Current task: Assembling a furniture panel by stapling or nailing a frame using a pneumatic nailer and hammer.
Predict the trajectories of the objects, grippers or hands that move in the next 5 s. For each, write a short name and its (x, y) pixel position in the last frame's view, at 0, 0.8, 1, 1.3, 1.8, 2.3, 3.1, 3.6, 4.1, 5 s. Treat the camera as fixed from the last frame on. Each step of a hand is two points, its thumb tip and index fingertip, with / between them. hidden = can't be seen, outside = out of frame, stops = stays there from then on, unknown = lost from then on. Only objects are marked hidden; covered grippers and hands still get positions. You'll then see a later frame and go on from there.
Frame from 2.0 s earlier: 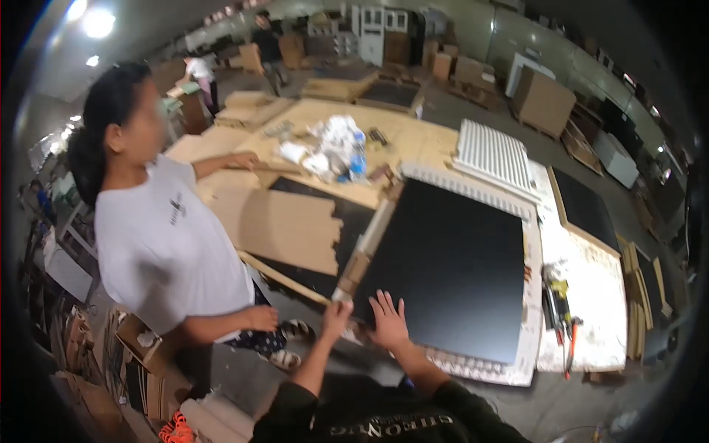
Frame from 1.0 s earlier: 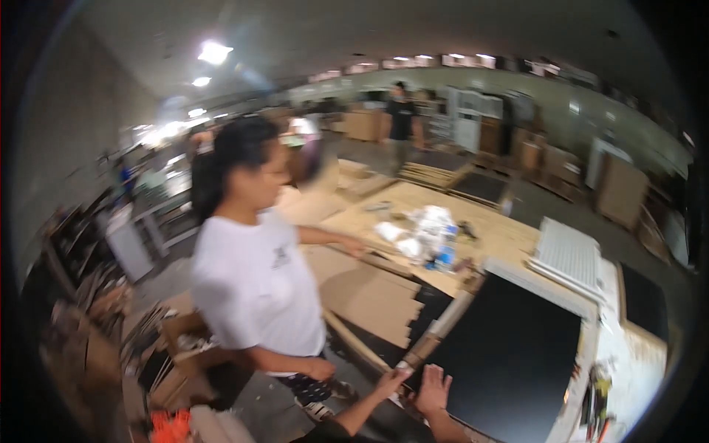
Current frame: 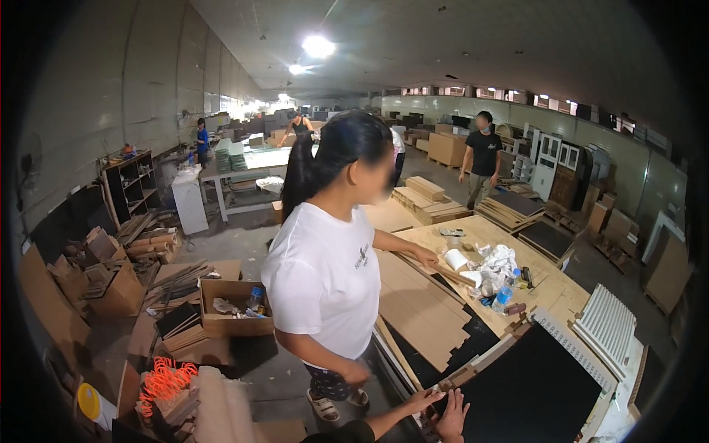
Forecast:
black furniture panel: (530, 393) (530, 393) (530, 393) (530, 393) (530, 393) (530, 393) (532, 412) (532, 418) (524, 405) (524, 405)
left hand: (445, 391)/(441, 396) (443, 402)/(438, 395) (442, 402)/(437, 394) (443, 401)/(438, 394) (443, 402)/(438, 395) (438, 401)/(432, 395) (426, 397)/(422, 397) (494, 427)/(506, 404) outside/(514, 424) (514, 442)/(514, 426)
right hand: (434, 417)/(454, 392) outside outside outside outside outside outside outside unknown

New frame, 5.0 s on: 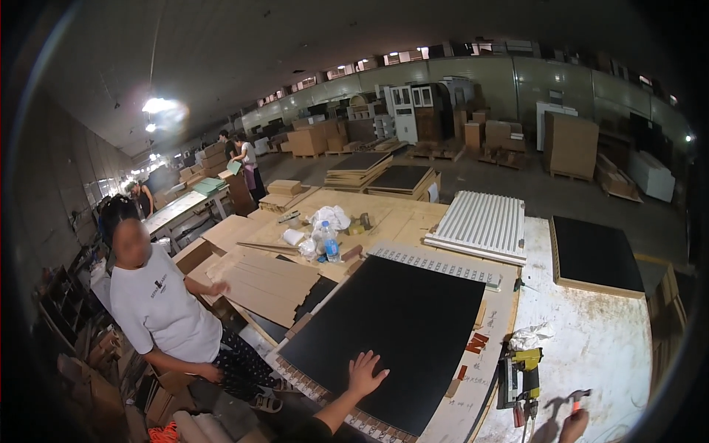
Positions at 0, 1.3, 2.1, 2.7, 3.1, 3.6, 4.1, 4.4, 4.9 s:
orange-handled claw hammer: (576, 408) (449, 342) (462, 311) (464, 291) (425, 285) (390, 274) (360, 262) (356, 245) (359, 246)
left hand: (390, 371)/(381, 355) (436, 345)/(431, 344) (447, 314)/(444, 315) (454, 293)/(447, 291) (416, 290)/(410, 288) (385, 283)/(379, 281) (367, 276)/(363, 275) (366, 264)/(362, 262) (374, 265)/(371, 263)
right hand: (565, 418)/(571, 417) (437, 368)/(451, 361) (446, 341)/(465, 333) (447, 341)/(462, 334) (448, 343)/(463, 336) (456, 349)/(471, 339) (417, 334)/(435, 316) (392, 327)/(410, 294) (390, 326)/(412, 292)

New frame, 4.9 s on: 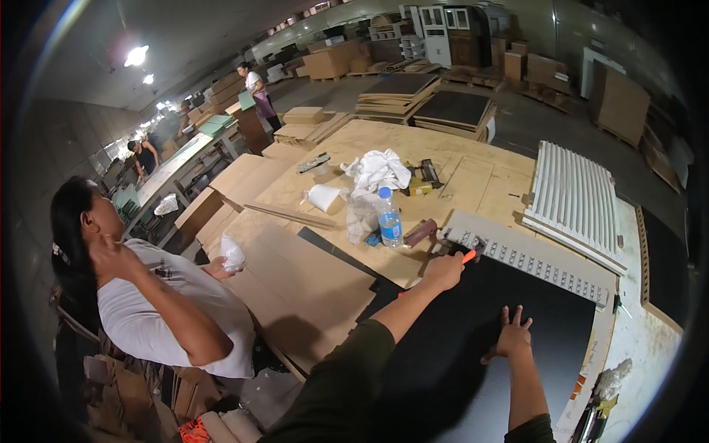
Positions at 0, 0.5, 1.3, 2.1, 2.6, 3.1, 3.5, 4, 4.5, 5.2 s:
orange-handled claw hammer: (465, 258) (495, 270) (542, 275) (536, 290) (410, 366) (408, 429) outside outside (373, 430) (396, 432)
left hand: (465, 265)/(458, 261) (493, 274)/(486, 269) (531, 284)/(528, 277) (533, 299)/(526, 293) (407, 373)/(400, 368) (407, 437)/(399, 432) outside outside (376, 437)/(366, 431) (393, 439)/(387, 433)
right hand: (482, 364)/(511, 307) (480, 365)/(509, 309) (480, 365)/(507, 311) (475, 363)/(503, 312) (462, 429)/(493, 383) (462, 420)/(491, 374) outside/(520, 420) outside outside/(534, 440) outside/(537, 441)

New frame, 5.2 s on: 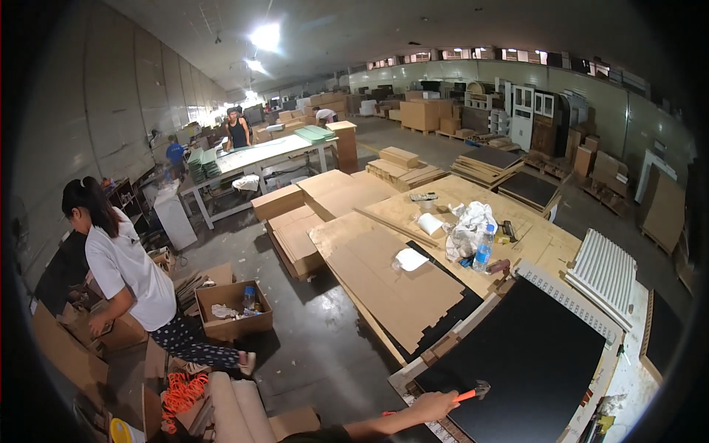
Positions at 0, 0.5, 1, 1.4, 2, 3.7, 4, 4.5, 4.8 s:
orange-handled claw hammer: (460, 398) (444, 385) (436, 383) (430, 383) (430, 391) (467, 433) outside (490, 434) (505, 430)
left hand: (457, 403)/(450, 400) (444, 393)/(436, 389) (436, 388)/(428, 385) (432, 391)/(424, 388) (430, 399)/(423, 395) (476, 437)/(477, 429) outside outside/(500, 439) outside/(520, 437)
right hand: outside (474, 408)/(500, 372) (471, 407)/(500, 370) (470, 407)/(499, 370) (494, 427)/(523, 407) outside outside outside outside

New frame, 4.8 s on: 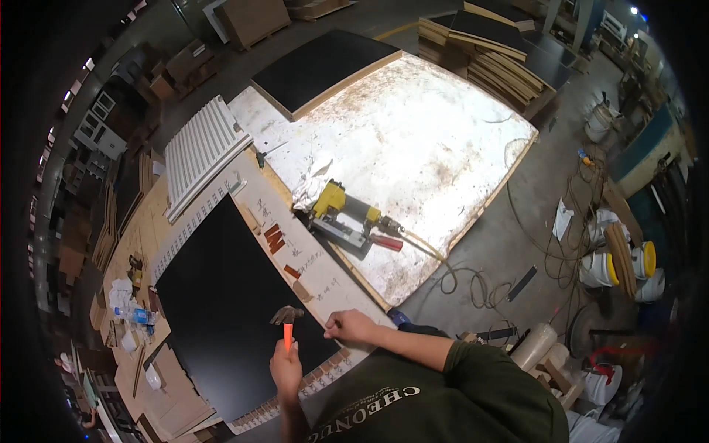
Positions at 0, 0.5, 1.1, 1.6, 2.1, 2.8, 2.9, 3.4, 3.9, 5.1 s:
orange-handled claw hammer: (288, 339) (322, 287) (325, 276) stops
yellow pneumatic nailer: (341, 217) (331, 217) (359, 190) (243, 333) (260, 396) (431, 312) (440, 297) hidden hidden (308, 414)
copper-colored strip of nails: hidden hidden hidden hidden hidden hidden hidden hidden (269, 231) outside
left hand: (294, 343)/(289, 339) (331, 302)/(324, 289) (329, 303)/(301, 289) (261, 388)/(221, 389) outside (283, 299)/(277, 292) (281, 271)/(278, 271) (284, 231)/(283, 232) (278, 238)/(277, 239) outside
right hand: (325, 335)/(331, 329) (354, 221)/(359, 208) (371, 211)/(371, 209) (262, 343)/(263, 344) (271, 397)/(273, 401) (456, 299)/(437, 298) (466, 290)/(446, 286) (448, 238)/(430, 238) (419, 237)/(402, 241) (315, 405)/(309, 413)

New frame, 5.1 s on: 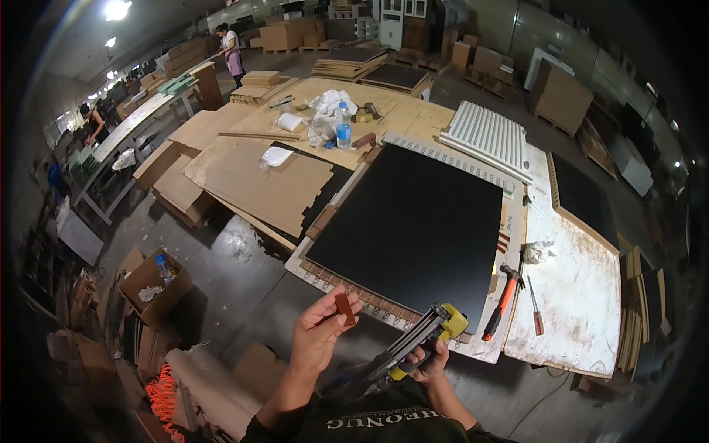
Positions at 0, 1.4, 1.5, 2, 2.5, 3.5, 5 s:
yellow pneumatic nailer: (419, 341) (393, 343) (394, 343) (395, 336) (393, 338) (385, 341) (381, 332)
copper-colored strip of nails: (345, 309) (350, 324) (361, 320) (390, 325) (384, 328) (371, 334) hidden
left hand: (345, 317)/(341, 289) (344, 325)/(357, 303) (359, 328)/(368, 301) (381, 329)/(383, 321) (371, 336)/(374, 328) (350, 346)/(350, 335) (278, 353)/(278, 324)
right hand: (442, 342)/(421, 341) (414, 346)/(397, 348) (413, 346)/(396, 348) (408, 343)/(389, 345) (403, 345)/(387, 347) (401, 345)/(384, 346) (398, 333)/(382, 338)

